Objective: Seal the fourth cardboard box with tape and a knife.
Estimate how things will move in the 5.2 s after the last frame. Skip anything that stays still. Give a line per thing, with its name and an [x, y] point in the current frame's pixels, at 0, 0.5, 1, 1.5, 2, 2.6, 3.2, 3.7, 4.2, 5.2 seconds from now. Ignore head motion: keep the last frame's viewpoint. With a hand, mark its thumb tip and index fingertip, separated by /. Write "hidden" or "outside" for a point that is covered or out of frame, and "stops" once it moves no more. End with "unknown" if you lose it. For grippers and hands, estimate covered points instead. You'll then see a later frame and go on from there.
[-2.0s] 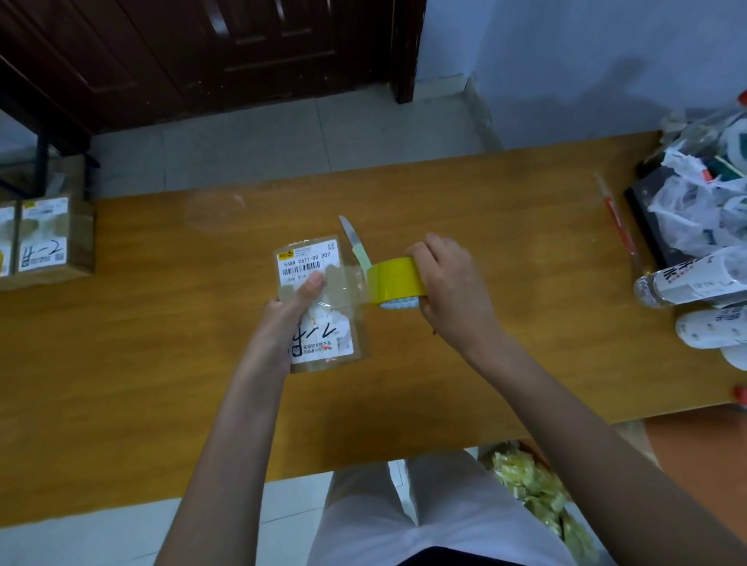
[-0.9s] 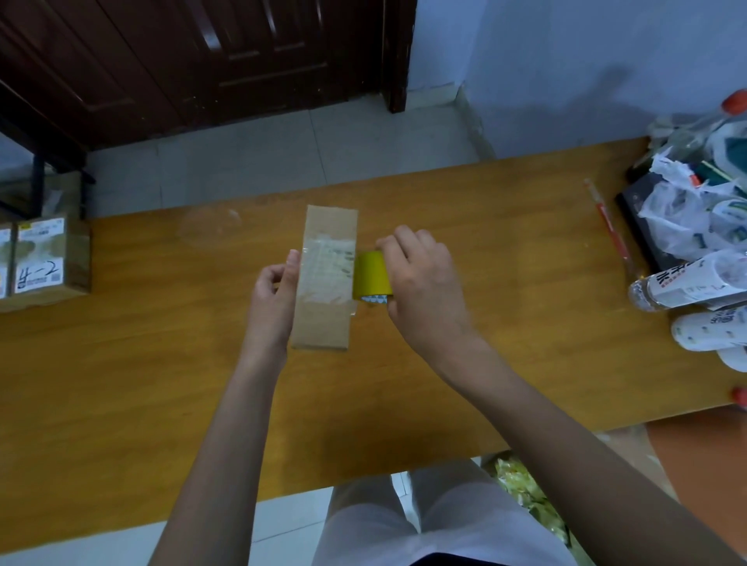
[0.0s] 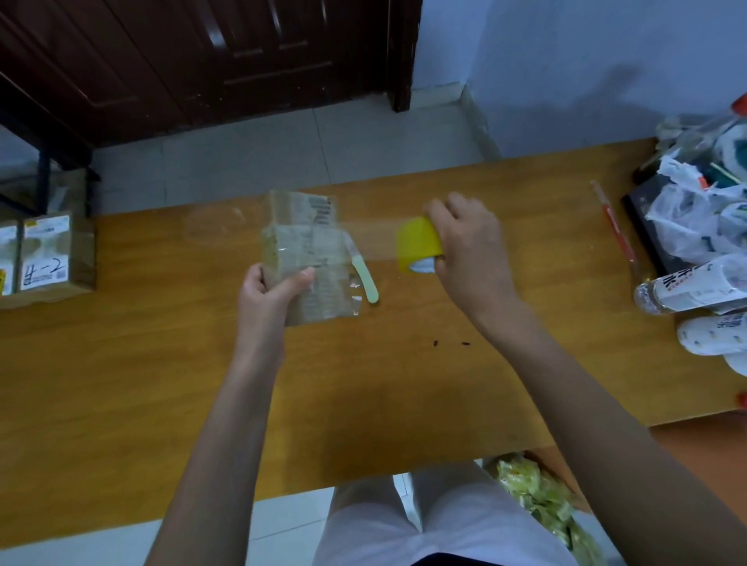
small cardboard box with white shipping label: [309, 258] [319, 278] [331, 347] [341, 348] [349, 350] [329, 352] [314, 355] stops
yellow roll of packing tape: [421, 243] [422, 265] [419, 325] [425, 334] [429, 335] [450, 319] [469, 316] [419, 318] stops
knife with pale green handle: [361, 267] [361, 267] [361, 267] [361, 267] [361, 267] [361, 267] [361, 267] [359, 263] [373, 276] [346, 367]
left hand: [321, 275]/[301, 264] [313, 296]/[320, 285] [330, 369]/[333, 349] [343, 363]/[326, 357] [327, 300]/[321, 300] [304, 302]/[302, 315] [292, 306]/[286, 318] stops
right hand: [452, 251]/[434, 223] [466, 264]/[443, 247] [456, 327]/[437, 317] [455, 337]/[437, 319] [459, 356]/[445, 324] [485, 327]/[472, 305] [480, 335]/[477, 286] [369, 272]/[378, 264] [371, 288]/[379, 297] [345, 383]/[354, 390]

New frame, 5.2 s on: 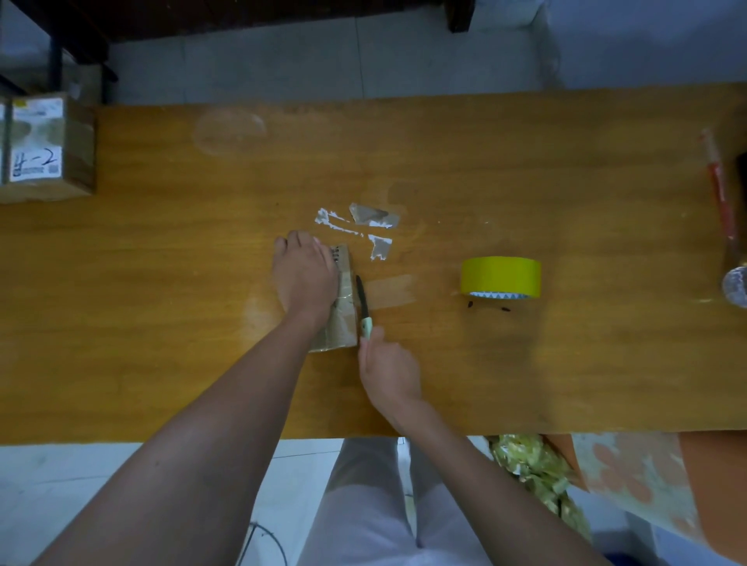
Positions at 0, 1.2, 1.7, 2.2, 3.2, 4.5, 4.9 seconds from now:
small cardboard box with white shipping label: [331, 299] [318, 304] [320, 303] [320, 303] [306, 304] [298, 301] [305, 305]
knife with pale green handle: [365, 317] [361, 314] [361, 316] [361, 328] [365, 208] [364, 214] [364, 214]
left hand: [312, 240]/[307, 254] [295, 244]/[289, 259] [298, 244]/[290, 258] [297, 245]/[294, 256] [274, 242]/[285, 257] [266, 243]/[278, 261] [268, 246]/[280, 264]
right hand: [362, 335]/[371, 344] [358, 333]/[367, 338] [356, 331]/[366, 340] [354, 344]/[363, 353] [347, 233]/[363, 227] [316, 281]/[323, 290] [328, 274]/[320, 293]

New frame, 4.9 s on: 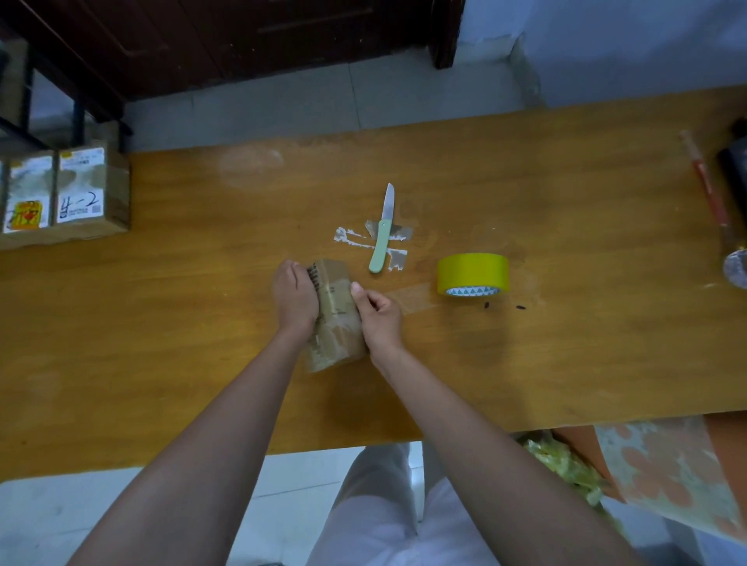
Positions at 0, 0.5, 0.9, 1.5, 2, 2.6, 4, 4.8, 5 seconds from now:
small cardboard box with white shipping label: [333, 315] [389, 255] [411, 210] [421, 218] [414, 217] [423, 190] [436, 190] [430, 195] [430, 210]
left hand: [295, 263]/[307, 279] [336, 181]/[351, 207] [404, 176]/[392, 189] [371, 181]/[398, 204] [383, 196]/[395, 196] [358, 168]/[424, 160] [397, 165]/[392, 170] [398, 162]/[417, 193] [395, 178]/[421, 227]
right hand: [352, 284]/[346, 303] [395, 225]/[396, 245] [416, 181]/[420, 195] [471, 178]/[428, 221] [434, 195]/[424, 218] [483, 136]/[418, 156] [419, 176]/[432, 184] [465, 150]/[443, 185] [466, 161]/[463, 207]

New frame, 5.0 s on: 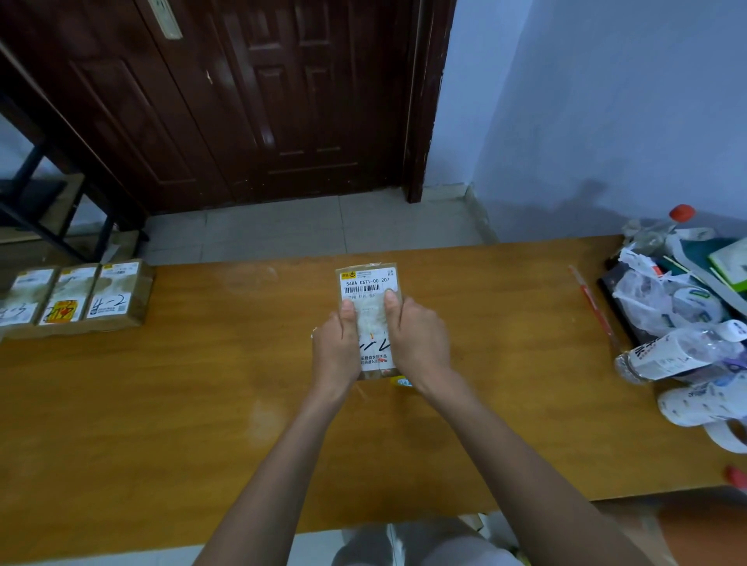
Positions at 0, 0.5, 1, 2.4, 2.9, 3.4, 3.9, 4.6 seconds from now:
small cardboard box with white shipping label: [371, 320] [374, 319] [384, 326] [405, 320] [418, 316] [386, 319] [182, 404] outside
left hand: [347, 299]/[366, 330] [340, 303]/[369, 310] [351, 312]/[379, 314] [403, 296]/[398, 303] [397, 292]/[407, 312] [364, 330]/[360, 326] [137, 424]/[161, 421] outside
right hand: [390, 291]/[395, 318] [389, 296]/[392, 292] [407, 285]/[399, 304] [416, 298]/[428, 314] [434, 292]/[435, 304] [405, 307]/[405, 308] [210, 397]/[227, 384] [9, 380]/[35, 363]

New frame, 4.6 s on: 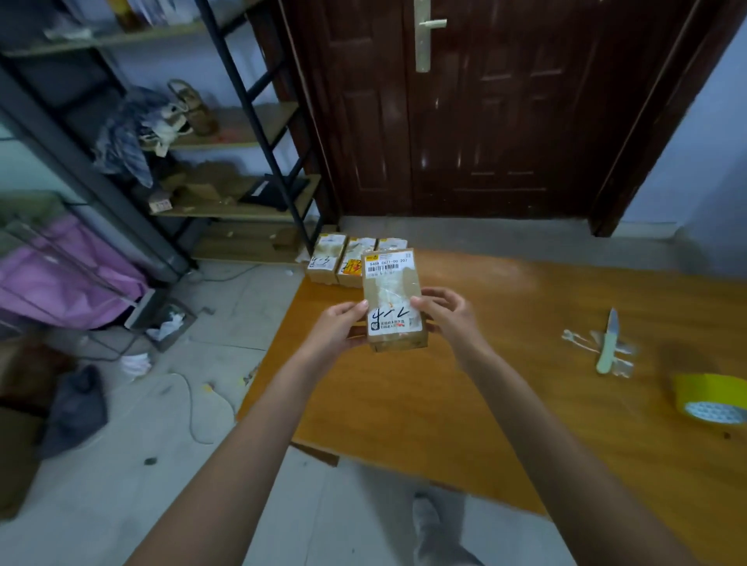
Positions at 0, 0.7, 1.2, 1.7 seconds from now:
small cardboard box with white shipping label: [393, 299] [385, 245] [430, 256] [427, 268]
left hand: [365, 299]/[373, 306] [327, 250]/[330, 253] [306, 258]/[305, 260] [321, 267]/[317, 263]
right hand: [408, 298]/[415, 291] [397, 250]/[403, 247] [438, 260]/[444, 259] [435, 271]/[435, 273]

